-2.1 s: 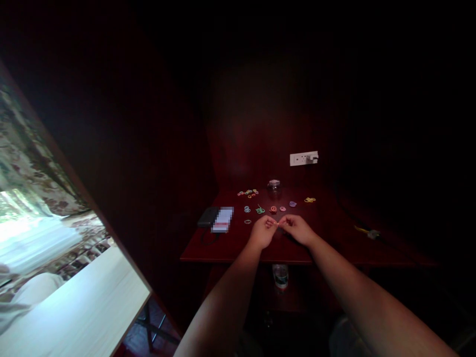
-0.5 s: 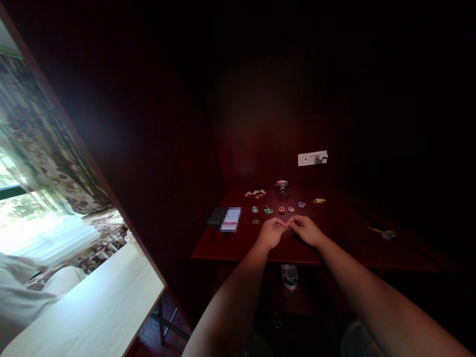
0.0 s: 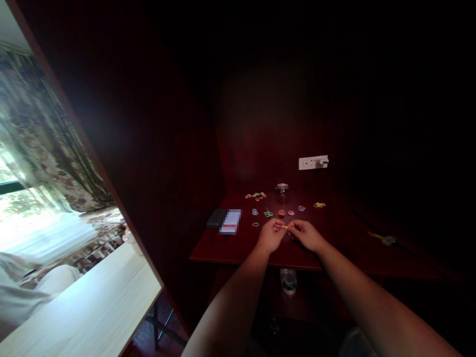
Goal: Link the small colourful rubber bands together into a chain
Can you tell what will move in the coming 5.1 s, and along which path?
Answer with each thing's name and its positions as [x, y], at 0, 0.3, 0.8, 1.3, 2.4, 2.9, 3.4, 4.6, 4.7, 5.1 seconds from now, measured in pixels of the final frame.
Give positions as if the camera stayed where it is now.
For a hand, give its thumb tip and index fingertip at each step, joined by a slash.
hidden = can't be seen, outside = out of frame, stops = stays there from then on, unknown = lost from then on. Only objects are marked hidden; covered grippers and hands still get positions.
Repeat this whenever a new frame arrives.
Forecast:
yellow rubber band: [286, 227] [286, 226] [289, 216] [290, 213] [319, 201] [315, 203] hidden hidden hidden [321, 204]
yellow rubber band: hidden hidden hidden hidden hidden hidden hidden hidden [271, 191] [282, 220]
left hand: [287, 227]/[286, 226] [286, 226]/[286, 228] [287, 217]/[286, 219] [289, 214]/[287, 215] [290, 216]/[287, 217] [283, 214]/[282, 215] [260, 198]/[259, 198] [264, 194]/[263, 196] [270, 192]/[270, 194] [282, 219]/[282, 219]
right hand: [288, 227]/[289, 232] [286, 225]/[288, 231] [286, 215]/[288, 219] [289, 214]/[289, 216] [322, 201]/[320, 202] [314, 206]/[313, 203] [313, 201]/[310, 198] [305, 199]/[304, 200] [301, 202]/[301, 204] [284, 221]/[285, 225]

